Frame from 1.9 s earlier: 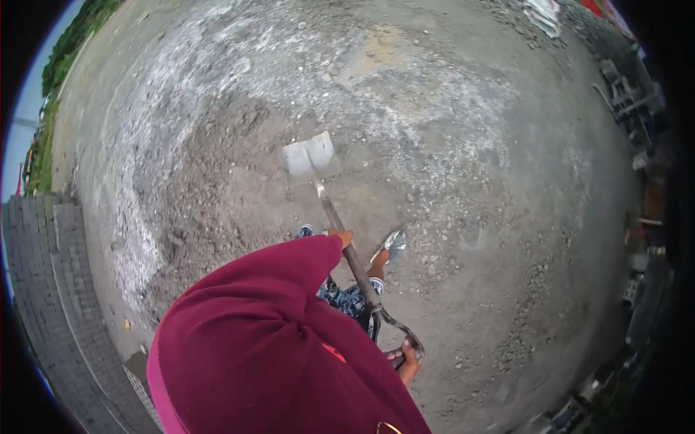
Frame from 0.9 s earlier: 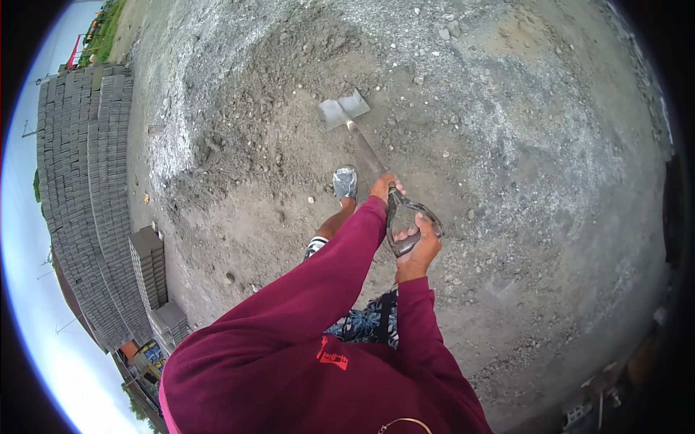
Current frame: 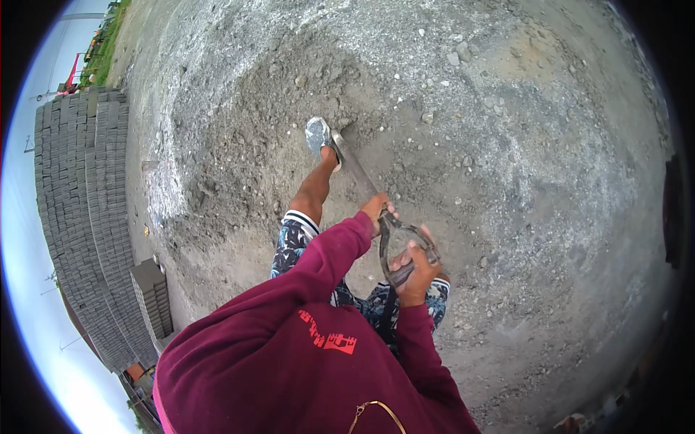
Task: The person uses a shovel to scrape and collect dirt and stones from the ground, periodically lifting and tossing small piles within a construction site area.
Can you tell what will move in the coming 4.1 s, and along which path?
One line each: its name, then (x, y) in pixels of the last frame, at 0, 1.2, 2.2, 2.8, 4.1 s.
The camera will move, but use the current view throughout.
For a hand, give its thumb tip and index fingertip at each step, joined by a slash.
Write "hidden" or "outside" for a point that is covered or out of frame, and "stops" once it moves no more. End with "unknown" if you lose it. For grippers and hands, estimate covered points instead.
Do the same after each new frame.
metal shovel with D-handle: (366, 184) (330, 158) (484, 421) (411, 385) (408, 256)
left hand: (385, 201)/(389, 206) (322, 126)/(322, 130) (490, 420)/(492, 410) (428, 347)/(421, 342) (426, 246)/(425, 252)
right hand: (410, 250)/(419, 235) (399, 250)/(400, 250) outside outside (460, 359)/(476, 332)

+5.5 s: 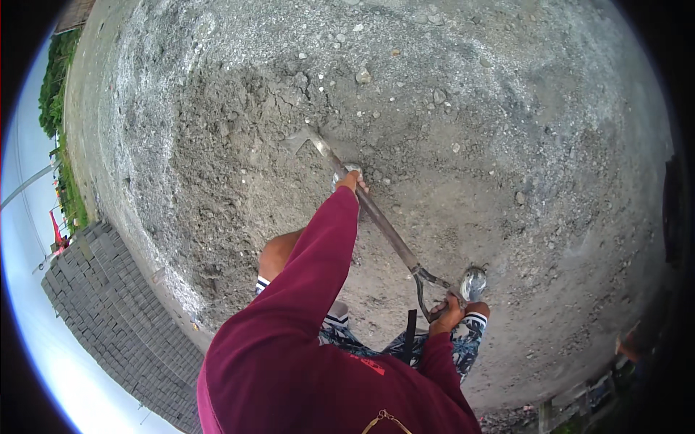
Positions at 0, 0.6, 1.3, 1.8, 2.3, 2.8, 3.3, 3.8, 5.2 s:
metal shovel with D-handle: (367, 204) (331, 219) (553, 393) (516, 418) (466, 394) (474, 342) (463, 275) (429, 236) (451, 313)
left hand: (358, 171)/(359, 175) (308, 161)/(308, 168) (566, 372)/(564, 369) (529, 369)/(520, 366) (473, 351)/(474, 349) (482, 303)/(487, 304) (473, 245)/(475, 247) (447, 241)/(446, 247) (435, 257)/(432, 261)
right hand: (452, 296)/(451, 296) (448, 320)/(444, 317) outside outside outside (523, 404)/(525, 398) (527, 363)/(536, 328) (486, 325)/(493, 308) (490, 382)/(488, 381)

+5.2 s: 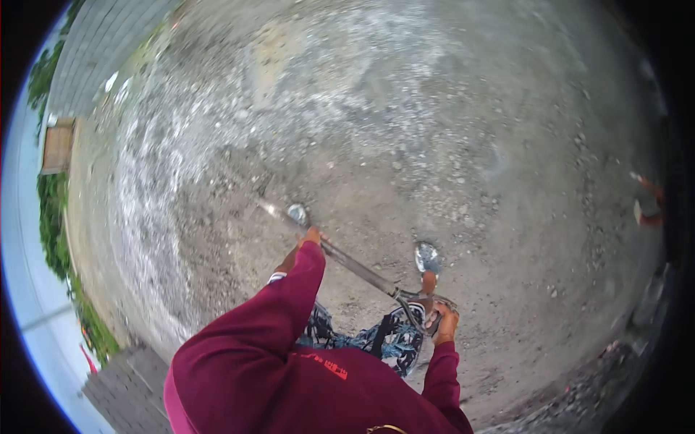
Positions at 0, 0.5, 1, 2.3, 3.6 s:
metal shovel with D-handle: (331, 251) (579, 251) (471, 293) (316, 208) (382, 227)
left hand: (309, 227)/(312, 231) (578, 233)/(571, 233) (488, 293)/(485, 301) (340, 211)/(346, 215) (373, 198)/(371, 202)
right hand: (436, 301)/(435, 302) (536, 384)/(531, 379) (511, 395)/(515, 381) (372, 231)/(373, 230) (477, 315)/(476, 316)

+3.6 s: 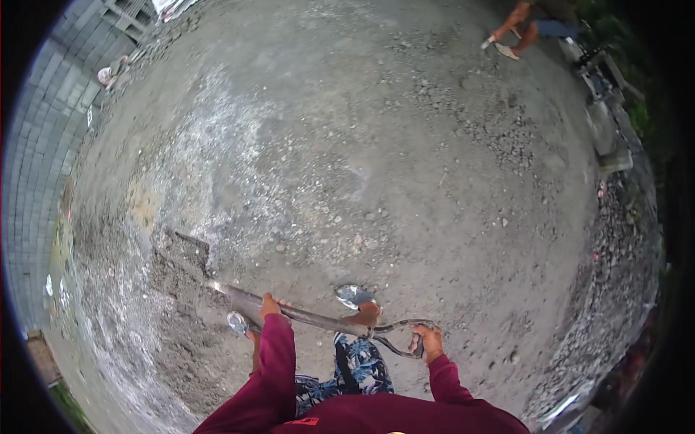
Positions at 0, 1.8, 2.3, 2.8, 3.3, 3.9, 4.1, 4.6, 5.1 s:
metal shovel with D-handle: (285, 310) (239, 355) (241, 372) (338, 341) (469, 270) (294, 374) (260, 380) (249, 362) (278, 372)
left hand: (270, 289)/(272, 293) (238, 347)/(242, 347) (240, 361)/(245, 363) (331, 323)/(324, 326) (476, 255)/(460, 258) (298, 360)/(302, 360) (266, 367)/(268, 368) (243, 355)/(245, 355) (270, 362)/(274, 364)
right hand: (415, 328)/(416, 329) (283, 360)/(284, 360) (295, 377)/(298, 375) (452, 365)/(450, 366) (504, 372)/(502, 367) (349, 387)/(350, 375) (296, 393)/(296, 386) (298, 358)/(298, 358) (368, 357)/(369, 357)

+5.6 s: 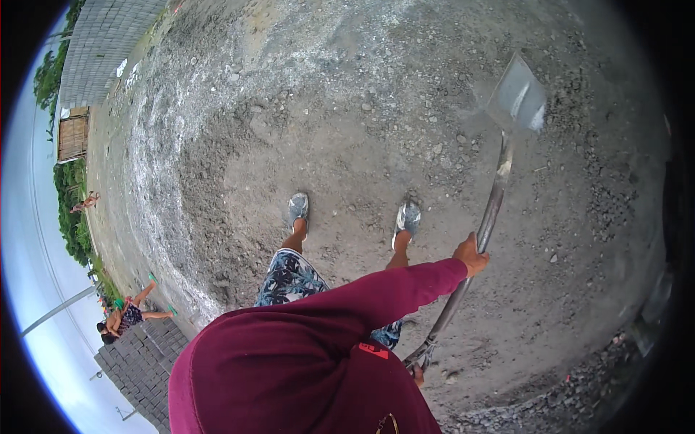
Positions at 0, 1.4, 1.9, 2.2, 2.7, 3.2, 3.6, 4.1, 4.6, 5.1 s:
metal shovel with D-handle: (481, 237) (304, 183) (299, 137) (238, 145) (313, 171) (276, 116) (216, 134) (312, 134) (245, 116) (201, 135)
left hand: (485, 253)/(476, 243) (311, 170)/(309, 172) (306, 127)/(305, 128) (242, 132)/(242, 134) (323, 159)/(322, 164) (287, 110)/(287, 111) (217, 122)/(216, 125) (323, 132)/(324, 137) (253, 113)/(254, 115) (204, 125)/(205, 126)
right hand: (420, 367)/(418, 370) (366, 285)/(367, 291) (339, 183)/(340, 187) (251, 188)/(257, 185) (365, 290)/(356, 301) (295, 156)/(294, 161) (245, 173)/(253, 171) (337, 187)/(323, 204) (280, 116)/(283, 121) (282, 167)/(287, 170)

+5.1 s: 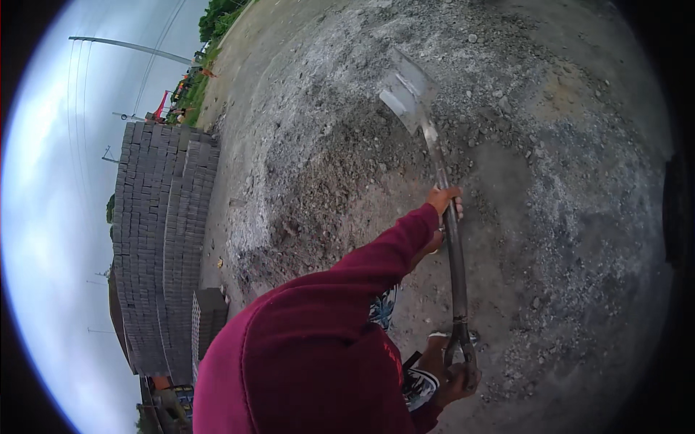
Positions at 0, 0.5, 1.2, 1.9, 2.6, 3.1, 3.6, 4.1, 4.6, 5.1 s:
metal shovel with D-handle: (448, 206) (480, 316) (411, 187) (516, 276) (445, 148) (480, 116) (541, 98) (557, 112) (588, 153) (543, 53)
left hand: (459, 190)/(457, 192) (484, 316)/(477, 318) (407, 161)/(404, 164) (523, 278)/(518, 283) (447, 134)/(444, 137) (478, 103)/(479, 114) (545, 108)/(532, 116) (559, 120)/(547, 134) (579, 167)/(580, 175) (545, 62)/(543, 69)
right hand: (463, 364)/(462, 367) outside (430, 296)/(444, 298) (499, 420)/(489, 427) (456, 245)/(463, 250) (615, 244)/(618, 235) (585, 99)/(581, 104) (619, 143)/(615, 144) (656, 189)/(656, 199) (605, 77)/(603, 85)

